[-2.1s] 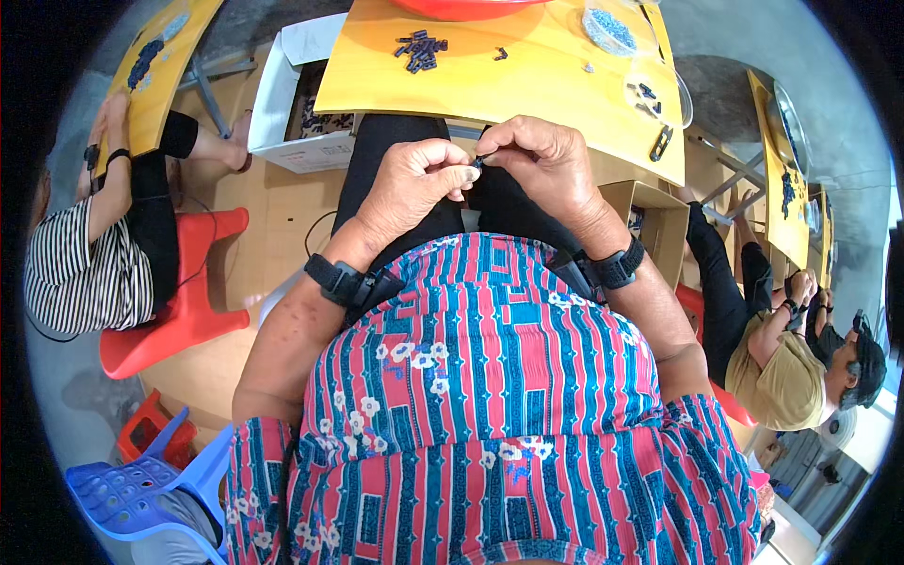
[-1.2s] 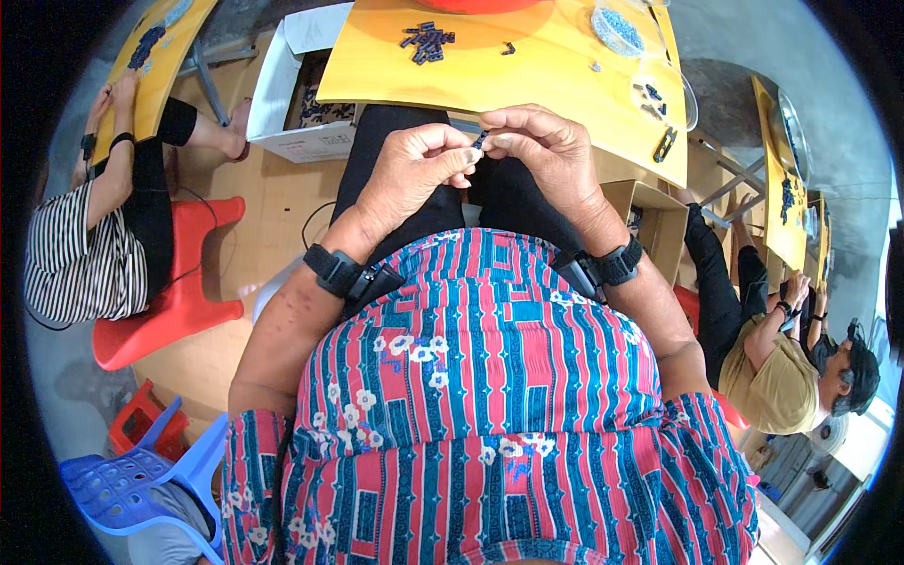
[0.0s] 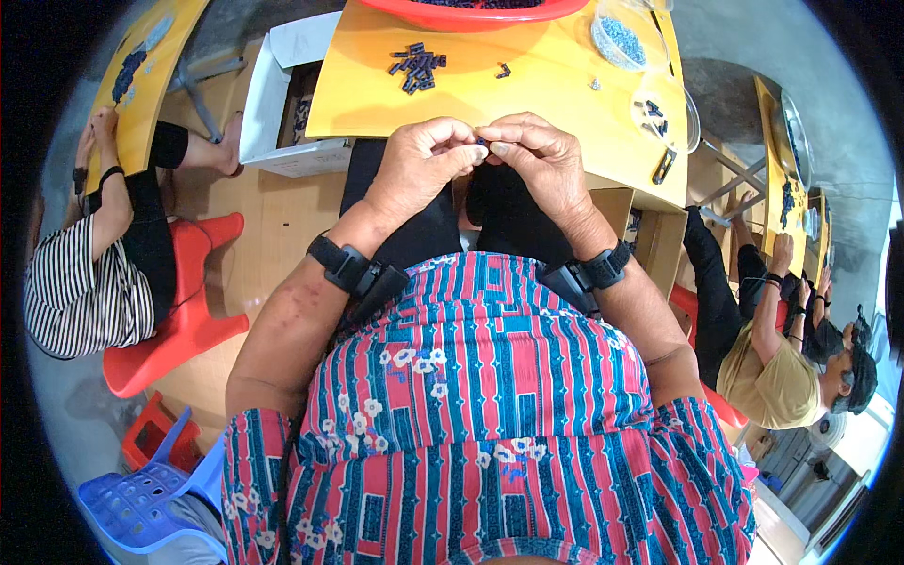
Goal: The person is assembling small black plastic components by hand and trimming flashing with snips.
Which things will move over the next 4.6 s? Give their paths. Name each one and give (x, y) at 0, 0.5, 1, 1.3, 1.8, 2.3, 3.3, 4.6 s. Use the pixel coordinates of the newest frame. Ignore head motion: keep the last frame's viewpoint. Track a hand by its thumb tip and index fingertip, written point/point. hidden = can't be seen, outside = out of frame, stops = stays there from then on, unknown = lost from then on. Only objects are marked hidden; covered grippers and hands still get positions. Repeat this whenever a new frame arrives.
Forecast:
small black plastic component: (482, 143) (491, 141) (491, 163) (490, 167) (487, 175) (485, 184) hidden (481, 172)
left hand: (477, 153)/(476, 151) (484, 150)/(483, 144) (489, 173)/(482, 164) (490, 180)/(483, 176) (481, 196)/(477, 191) (484, 188)/(477, 180) (480, 184)/(471, 179) (476, 181)/(470, 174)
right hand: (494, 147)/(484, 135) (504, 136)/(497, 137) (496, 159)/(505, 157) (493, 168)/(501, 168) (489, 196)/(502, 191) (494, 181)/(488, 179) (476, 186)/(489, 181) (486, 185)/(479, 163)

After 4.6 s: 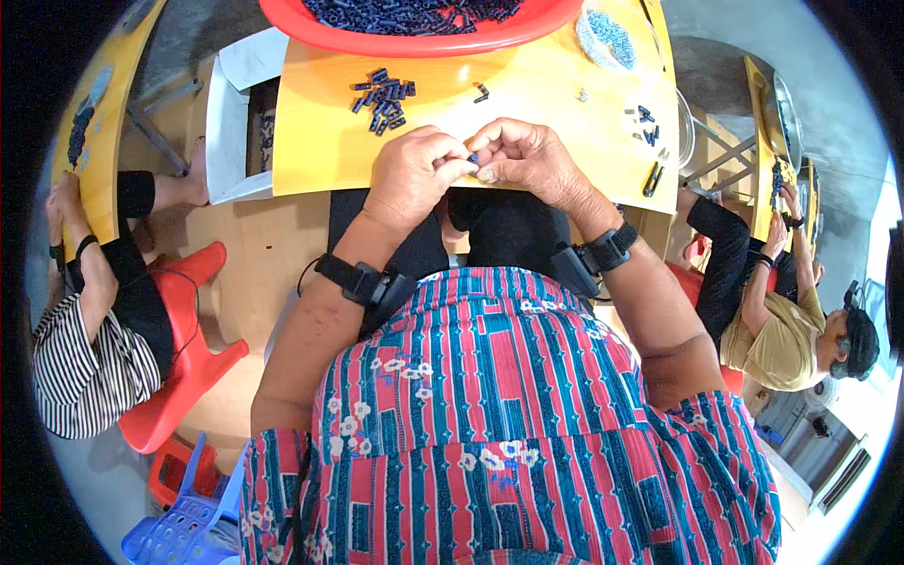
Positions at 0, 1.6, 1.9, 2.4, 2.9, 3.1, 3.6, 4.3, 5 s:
small black plastic component: (397, 123) (397, 123) (397, 123) (412, 100) (426, 111) (445, 124) (459, 135) (464, 158) (478, 158)
left hand: (469, 167)/(462, 161) (414, 183)/(419, 174) (417, 186)/(421, 178) (431, 195)/(434, 187) (437, 191)/(442, 183) (433, 187)/(438, 179) (436, 170)/(441, 161) (442, 144)/(451, 145) (459, 166)/(455, 163)
right hand: (479, 173)/(472, 150) (650, 108)/(654, 96) (547, 104)/(544, 94) (430, 106)/(427, 99) (445, 110)/(440, 105) (461, 121)/(453, 112) (467, 134)/(461, 126) (467, 144)/(457, 135) (497, 132)/(494, 123)

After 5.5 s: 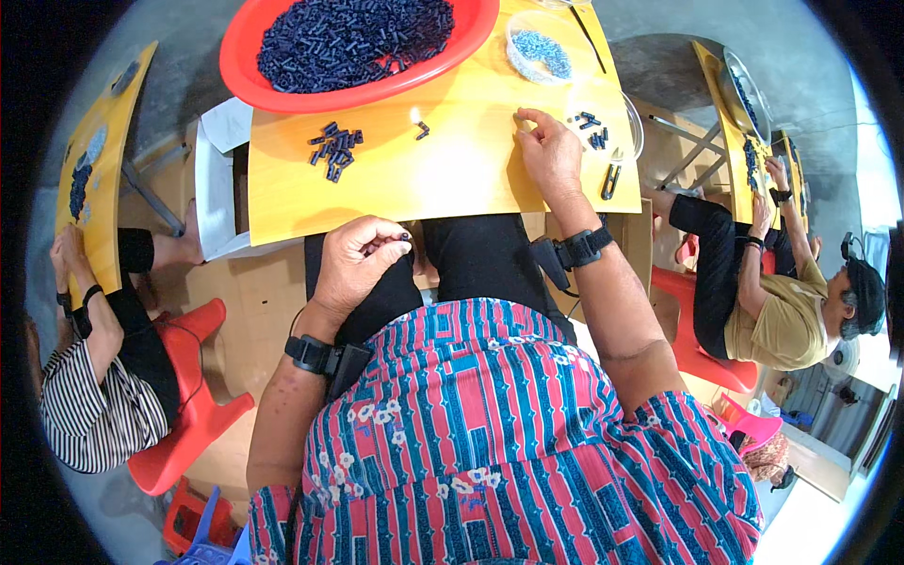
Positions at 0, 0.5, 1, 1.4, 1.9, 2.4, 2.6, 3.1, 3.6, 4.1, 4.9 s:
right hand: (521, 134)/(522, 116) (521, 136)/(524, 123) (525, 136)/(521, 129) (527, 136)/(523, 133) (532, 139)/(528, 131) (531, 136)/(527, 138) (530, 140)/(525, 140) (528, 132)/(527, 128) (527, 133)/(526, 130) (523, 137)/(518, 136) (519, 141)/(513, 136)

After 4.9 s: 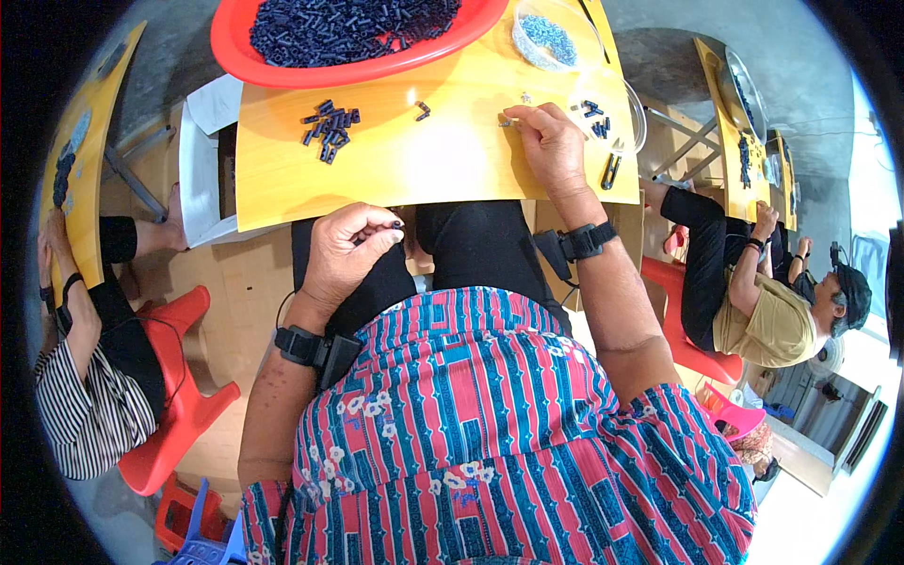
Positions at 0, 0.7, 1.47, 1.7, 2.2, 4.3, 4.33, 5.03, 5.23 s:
tiny silver metal spring: (506, 124) (505, 120) (494, 132) (494, 132) (495, 133) (520, 130) (527, 123) stops
right hand: (518, 125)/(513, 119) (518, 123)/(519, 121) (521, 131)/(524, 129) (508, 141)/(511, 135) (509, 138)/(508, 134) (541, 129)/(540, 126) (544, 126)/(543, 122) (556, 140)/(552, 130) (554, 145)/(552, 134)

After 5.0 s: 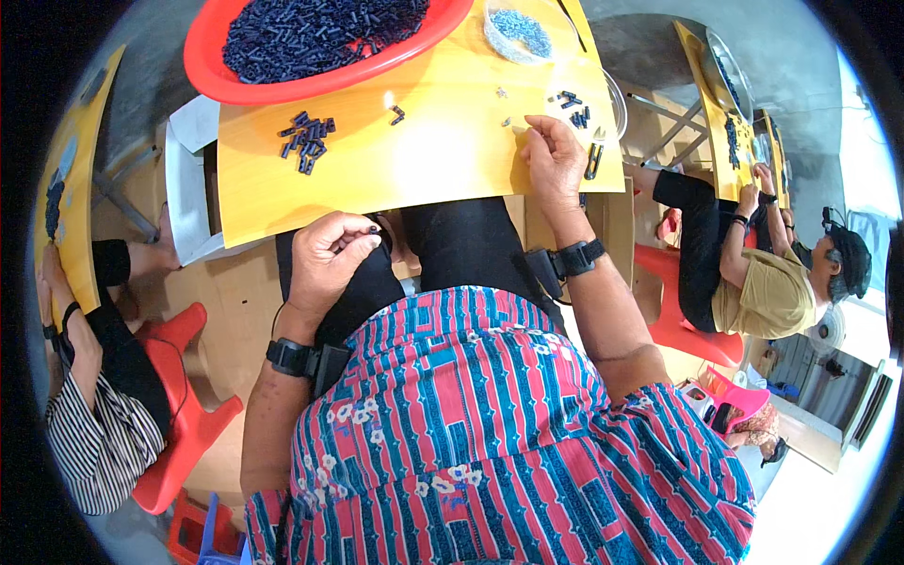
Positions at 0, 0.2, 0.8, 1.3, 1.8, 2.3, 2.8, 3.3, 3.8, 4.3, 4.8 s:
tiny silver metal spring: (506, 121) (506, 121) (505, 123) (504, 129) (503, 130) (503, 130) (502, 131) (503, 129) (514, 92) (502, 134) (504, 134)
right hand: (532, 131)/(528, 122) (531, 136)/(528, 125) (520, 125)/(511, 117) (517, 125)/(517, 122) (522, 125)/(517, 117) (515, 128)/(503, 123) (506, 132)/(500, 127) (516, 128)/(510, 126) (528, 101)/(524, 95) (518, 132)/(513, 123) (519, 133)/(510, 129)

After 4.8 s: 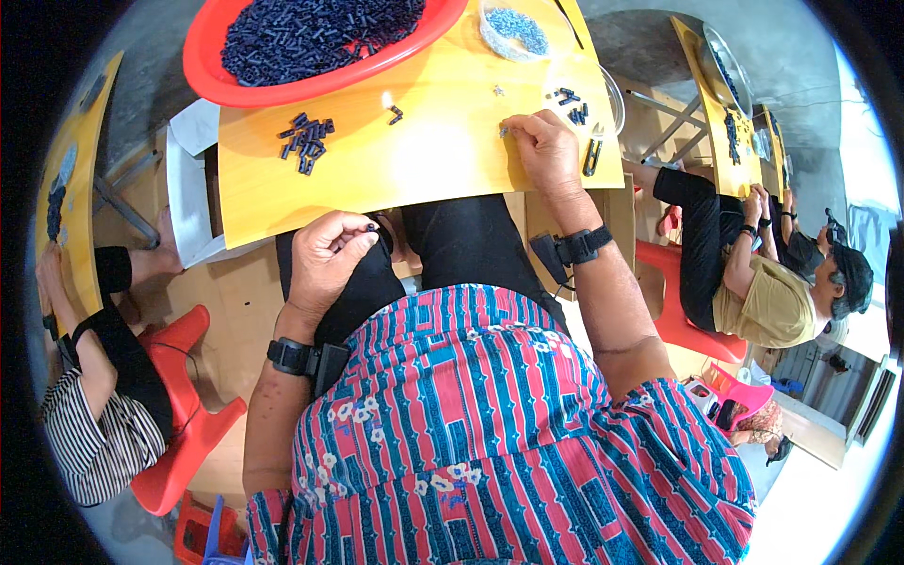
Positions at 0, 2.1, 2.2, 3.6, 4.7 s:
tiny silver metal spring: (504, 131) (424, 130) (422, 130) (430, 128) (430, 128)
left hand: (371, 238)/(369, 231) (422, 147)/(416, 130) (421, 146)/(414, 129) (421, 137)/(417, 132) (424, 135)/(418, 132)
right hand: (520, 130)/(511, 126) (440, 133)/(448, 123) (440, 133)/(448, 123) (441, 134)/(436, 125) (445, 133)/(444, 125)

